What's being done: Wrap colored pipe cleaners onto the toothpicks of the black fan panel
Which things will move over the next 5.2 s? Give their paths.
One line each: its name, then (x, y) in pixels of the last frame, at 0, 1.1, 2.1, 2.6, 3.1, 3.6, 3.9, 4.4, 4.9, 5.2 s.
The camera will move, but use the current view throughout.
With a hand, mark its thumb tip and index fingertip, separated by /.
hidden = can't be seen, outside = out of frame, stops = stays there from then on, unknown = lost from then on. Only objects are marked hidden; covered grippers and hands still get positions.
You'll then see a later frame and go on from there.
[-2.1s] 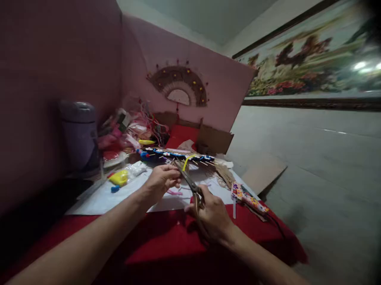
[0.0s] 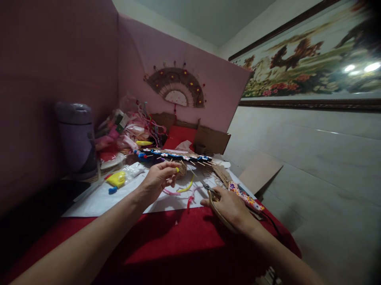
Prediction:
gold-handled scissors: (212, 196) hidden (196, 204) stops
small yellow pipe cleaner coil: (177, 169) (179, 171) (184, 178) (184, 178) (184, 176) (186, 180) (184, 181) (184, 178) (185, 179) (187, 178)
left hand: (180, 171)/(180, 166) (183, 169)/(179, 173) (181, 179)/(185, 183) (185, 174)/(182, 178) (187, 176)/(184, 176) (182, 180)/(185, 183) (180, 180)/(182, 182) (183, 175)/(180, 179) (183, 177)/(182, 180) (186, 178)/(185, 181)
right hand: (203, 200)/(212, 199) (183, 172)/(179, 175) (186, 178)/(187, 182) (185, 178)/(187, 180) (187, 178)/(187, 178) (187, 179)/(187, 180) (185, 180)/(186, 180) (182, 181)/(184, 180) (184, 180)/(183, 181) (187, 179)/(185, 181)

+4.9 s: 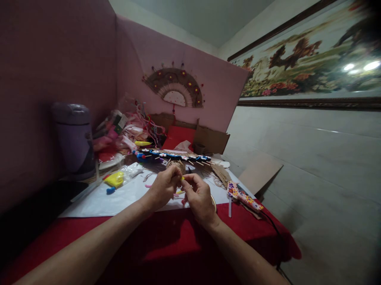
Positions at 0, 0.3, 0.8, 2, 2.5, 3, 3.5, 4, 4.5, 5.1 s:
floral hot glue gun: (242, 195) (242, 195) (242, 195) (239, 193) (238, 190) (230, 191) (214, 193) (211, 189) stops
right hand: (182, 180)/(181, 181) (184, 178)/(183, 180) (184, 180)/(183, 183) (238, 200)/(238, 191) (239, 195)/(239, 191) unknown

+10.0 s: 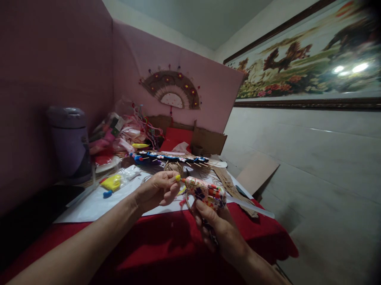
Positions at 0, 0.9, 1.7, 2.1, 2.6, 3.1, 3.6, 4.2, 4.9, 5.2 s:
floral hot glue gun: (208, 193) (207, 192) (256, 178) (246, 187) (237, 194) (237, 194) (235, 195) (241, 201) stops
small yellow pipe cleaner coil: (178, 177) (178, 179) (179, 180) (179, 180) (180, 181) (180, 182) (179, 179) (178, 177) (147, 158) (150, 160)
left hand: (180, 183)/(175, 185) (182, 184)/(176, 185) (181, 185)/(176, 185) (181, 186)/(177, 183) (182, 186)/(177, 183) (182, 186)/(179, 184) (180, 186)/(176, 183) (181, 182)/(175, 181) (151, 157)/(145, 159) (155, 159)/(148, 163)
right hand: (196, 201)/(196, 218) (197, 199)/(196, 216) (245, 180)/(244, 187) unknown

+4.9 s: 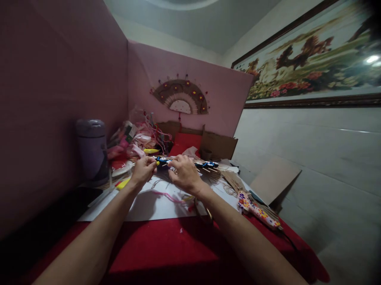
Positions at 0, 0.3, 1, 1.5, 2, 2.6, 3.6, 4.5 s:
left hand: (161, 162)/(156, 163) (164, 164)/(159, 168) (165, 165)/(159, 169) (164, 164)/(159, 167) (165, 170)/(159, 170) (165, 173)/(161, 172) (168, 172)/(162, 171) (167, 168)/(163, 170)
right hand: (170, 170)/(169, 166) (168, 172)/(170, 168) (174, 165)/(174, 166) (168, 167)/(166, 165) (168, 162)/(166, 164) (168, 162)/(166, 163) stops

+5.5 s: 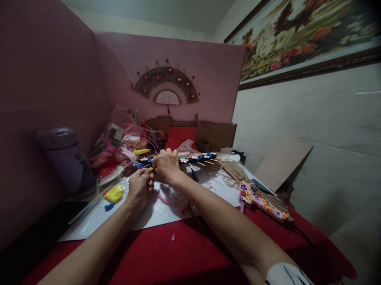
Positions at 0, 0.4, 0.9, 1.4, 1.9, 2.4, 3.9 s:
left hand: (155, 171)/(150, 173) (153, 170)/(150, 172) (153, 171)/(148, 168) (155, 170)/(152, 169) (154, 170)/(152, 169) (152, 172)/(153, 169) (149, 169)/(144, 167)

